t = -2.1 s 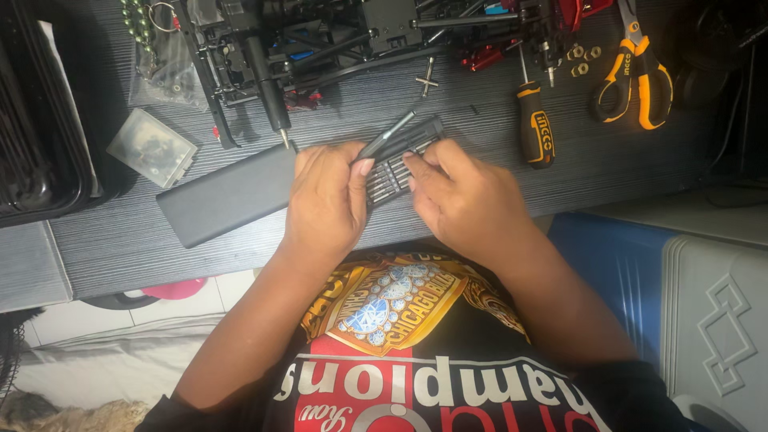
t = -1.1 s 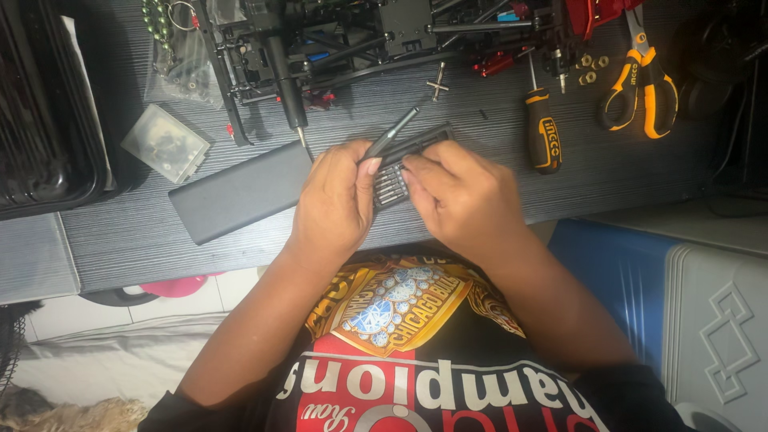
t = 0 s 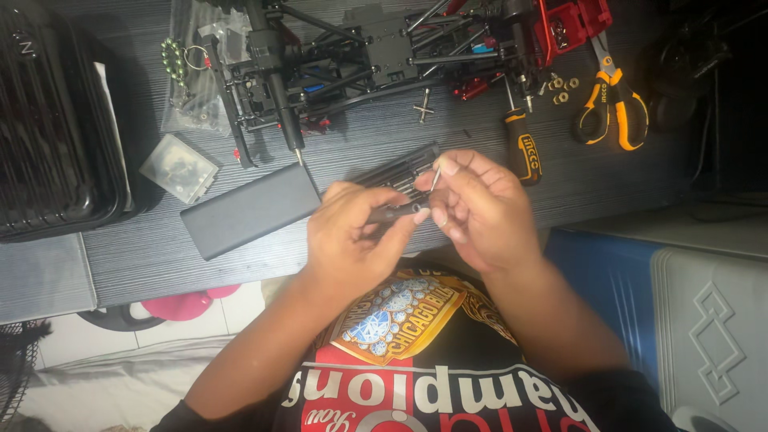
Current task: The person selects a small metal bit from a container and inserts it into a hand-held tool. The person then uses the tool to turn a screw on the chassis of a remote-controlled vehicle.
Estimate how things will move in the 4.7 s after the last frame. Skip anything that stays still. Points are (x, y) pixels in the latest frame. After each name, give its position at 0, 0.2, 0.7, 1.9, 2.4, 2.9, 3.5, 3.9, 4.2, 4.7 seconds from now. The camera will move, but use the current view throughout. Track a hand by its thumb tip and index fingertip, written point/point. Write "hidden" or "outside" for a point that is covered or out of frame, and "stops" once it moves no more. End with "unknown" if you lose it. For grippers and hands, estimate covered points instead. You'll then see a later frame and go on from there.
grey precision screwdriver handle: (384, 215) (389, 212) (393, 244) (402, 263) (382, 228) (385, 228) (395, 229) (411, 216) (416, 145) (432, 140)
small metal screwdriver bit: (434, 180) (428, 183) (417, 225) (417, 234) (460, 193) (438, 219) (435, 226) (432, 155) (430, 91) (424, 83)
left hand: (416, 216)/(400, 201) (421, 211)/(414, 188) (402, 236)/(404, 223) (403, 248)/(411, 230) (399, 233)/(382, 218) (406, 241)/(378, 226) (413, 241)/(375, 240) (411, 228)/(400, 227) (416, 161)/(429, 179) (437, 146)/(442, 161)
right hand: (453, 163)/(440, 167) (446, 171)/(433, 172) (424, 218)/(424, 208) (431, 237)/(424, 231) (458, 199)/(454, 189) (446, 226)/(442, 208) (466, 245)/(443, 220) (462, 205)/(465, 175) (438, 193)/(433, 169) (442, 200)/(433, 194)

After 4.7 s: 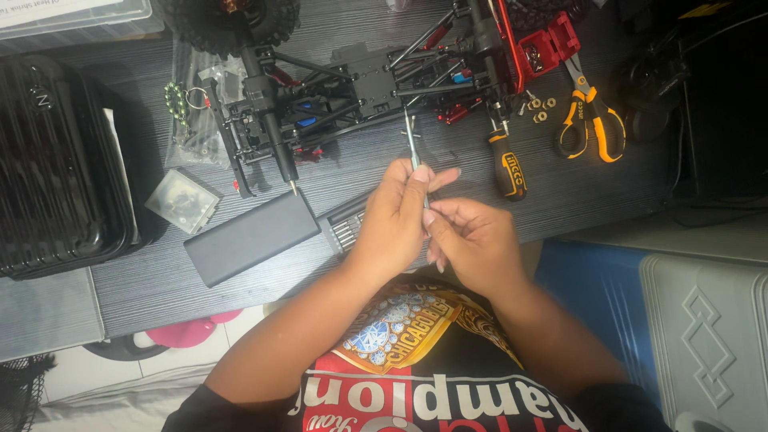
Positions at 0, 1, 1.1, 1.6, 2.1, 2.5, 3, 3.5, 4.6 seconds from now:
grey precision screwdriver handle: (416, 164) (419, 169) (419, 167) (423, 168) (422, 171) (423, 176) (389, 200) (363, 209) (341, 214)
small metal screwdriver bit: (406, 114) (400, 111) (400, 109) (401, 108) (402, 111) (408, 116) (429, 174) (413, 185) (394, 209)
left hand: (420, 170)/(426, 183) (387, 138)/(371, 103) (384, 134)/(366, 85) (369, 157)/(371, 88) (364, 160)/(373, 90) (378, 165)/(385, 109) (384, 207)/(381, 200) (355, 220)/(348, 213) (357, 219)/(332, 219)
right hand: (429, 219)/(422, 214) (426, 205)/(425, 200) (424, 204)/(426, 199) (436, 195)/(425, 200) (424, 203)/(428, 197) (428, 215)/(430, 207) (442, 189)/(439, 177) (420, 186)/(415, 183) (400, 213)/(395, 203)

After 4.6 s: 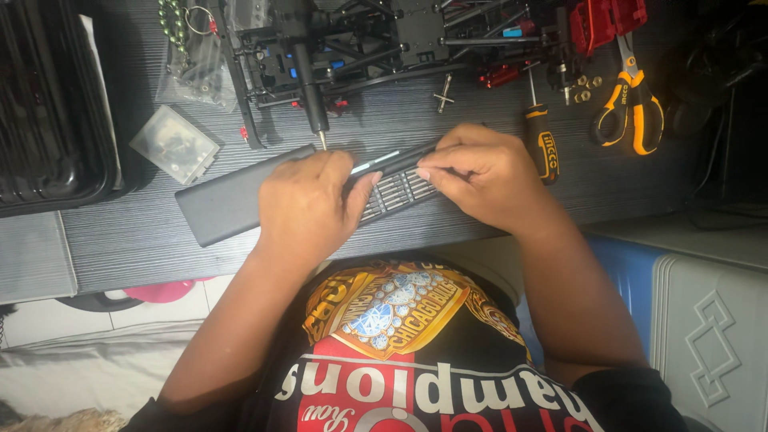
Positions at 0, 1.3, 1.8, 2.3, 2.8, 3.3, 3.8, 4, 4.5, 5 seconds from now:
grey precision screwdriver handle: (359, 169) (358, 171) (368, 171) (379, 176) (398, 179) (403, 174) (422, 132) (433, 126) (450, 131) (446, 128)
small metal screwdriver bit: hidden hidden hidden (433, 175) (437, 172) (449, 168) (444, 79) (427, 53) (444, 56) (441, 58)
left hand: (376, 177)/(348, 174) (370, 177)/(349, 171) (379, 180)/(355, 173) (394, 190)/(368, 172) (402, 194)/(388, 169) (408, 190)/(402, 165) (420, 149)/(439, 158) (436, 127)/(452, 139) (426, 97)/outside (422, 84)/outside
right hand: (424, 176)/(421, 164) (424, 179)/(426, 174) (428, 177)/(440, 167) (437, 183)/(446, 173) (455, 192)/(450, 173) (457, 176)/(455, 161) (440, 174)/(439, 148) (443, 187)/(433, 165) (456, 173)/(442, 170) (448, 167)/(445, 165)

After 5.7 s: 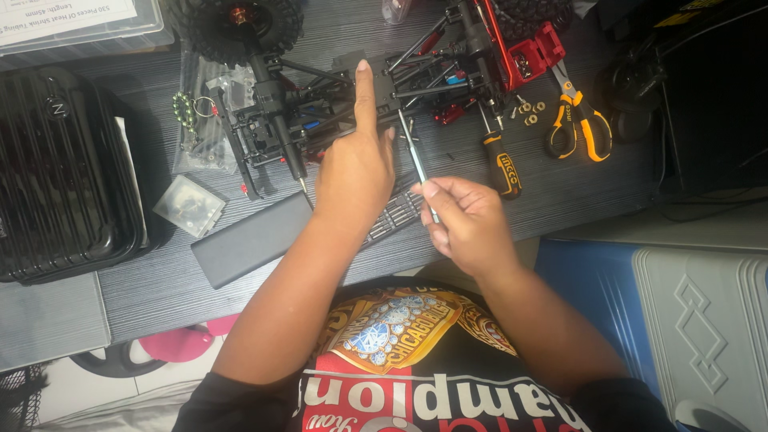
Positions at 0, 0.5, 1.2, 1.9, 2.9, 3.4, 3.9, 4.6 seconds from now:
grey precision screwdriver handle: (420, 170) (422, 177) (421, 169) (425, 173) (422, 148) stops
left hand: (389, 136)/(350, 64) (421, 156)/(410, 168) (404, 154)/(378, 139) (416, 190)/(419, 146) (386, 69)/(380, 51) (391, 68)/(381, 50) (390, 77)/(377, 62) (394, 74)/(382, 47)
right hand: (430, 188)/(415, 191) (438, 184)/(414, 189) (437, 183)/(420, 198) (439, 177)/(415, 187) (436, 158)/(411, 163) (426, 158)/(404, 158) (431, 160)/(408, 156) (420, 158)/(422, 136)

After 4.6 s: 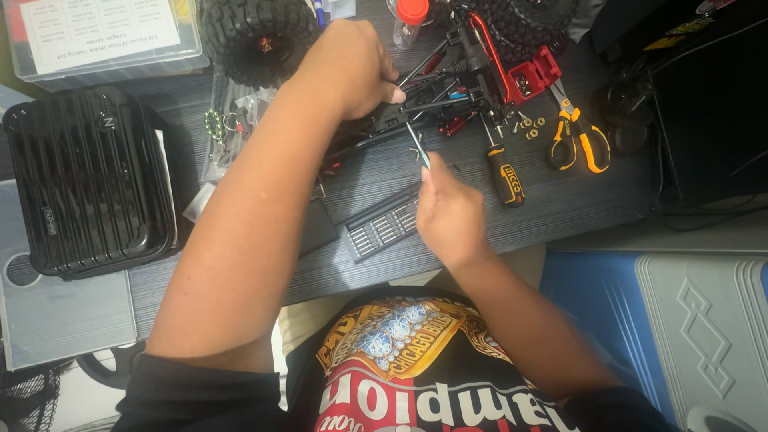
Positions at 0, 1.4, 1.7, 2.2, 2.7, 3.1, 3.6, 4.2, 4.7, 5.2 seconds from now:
grey precision screwdriver handle: (426, 161) (426, 168) (423, 170) (425, 185) (425, 182) (424, 180) (429, 177) (427, 182) (431, 178) (432, 177)
left hand: (399, 100)/(389, 78) (405, 176)/(404, 171) (417, 171)/(419, 185) (418, 150)/(426, 171) (373, 112)/(403, 135) (386, 114)/(405, 140) (391, 117)/(408, 135) (413, 132)/(415, 131) (388, 120)/(407, 141) (390, 123)/(410, 139)
right hand: (422, 171)/(424, 151) (435, 177)/(439, 146) (439, 185)/(441, 146) (443, 204)/(422, 216) (445, 205)/(423, 215) (444, 207)/(427, 216) (440, 205)/(442, 193) (447, 210)/(434, 220) (453, 206)/(445, 220) (446, 209)/(445, 212)

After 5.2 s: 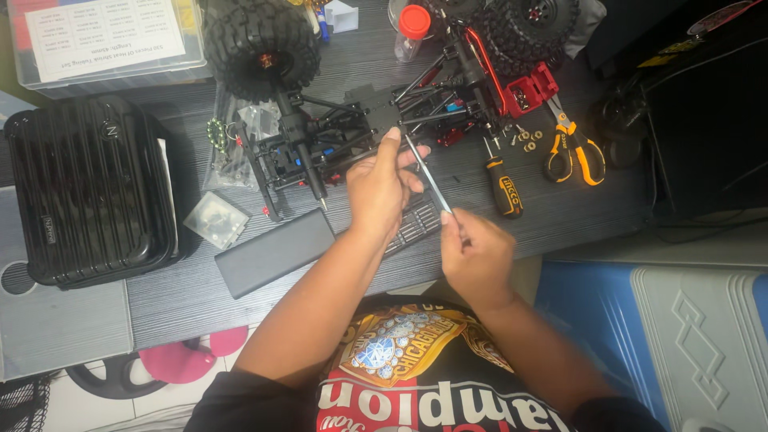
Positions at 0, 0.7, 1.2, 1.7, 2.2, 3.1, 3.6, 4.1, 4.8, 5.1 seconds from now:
right hand: (447, 215)/(446, 218) (449, 221)/(435, 230) (460, 214)/(432, 221) (448, 217)/(444, 196) (444, 215)/(426, 217) (444, 201)/(426, 211) (444, 188)/(430, 201) (448, 187)/(429, 198) (439, 184)/(426, 197) (440, 180)/(425, 191)

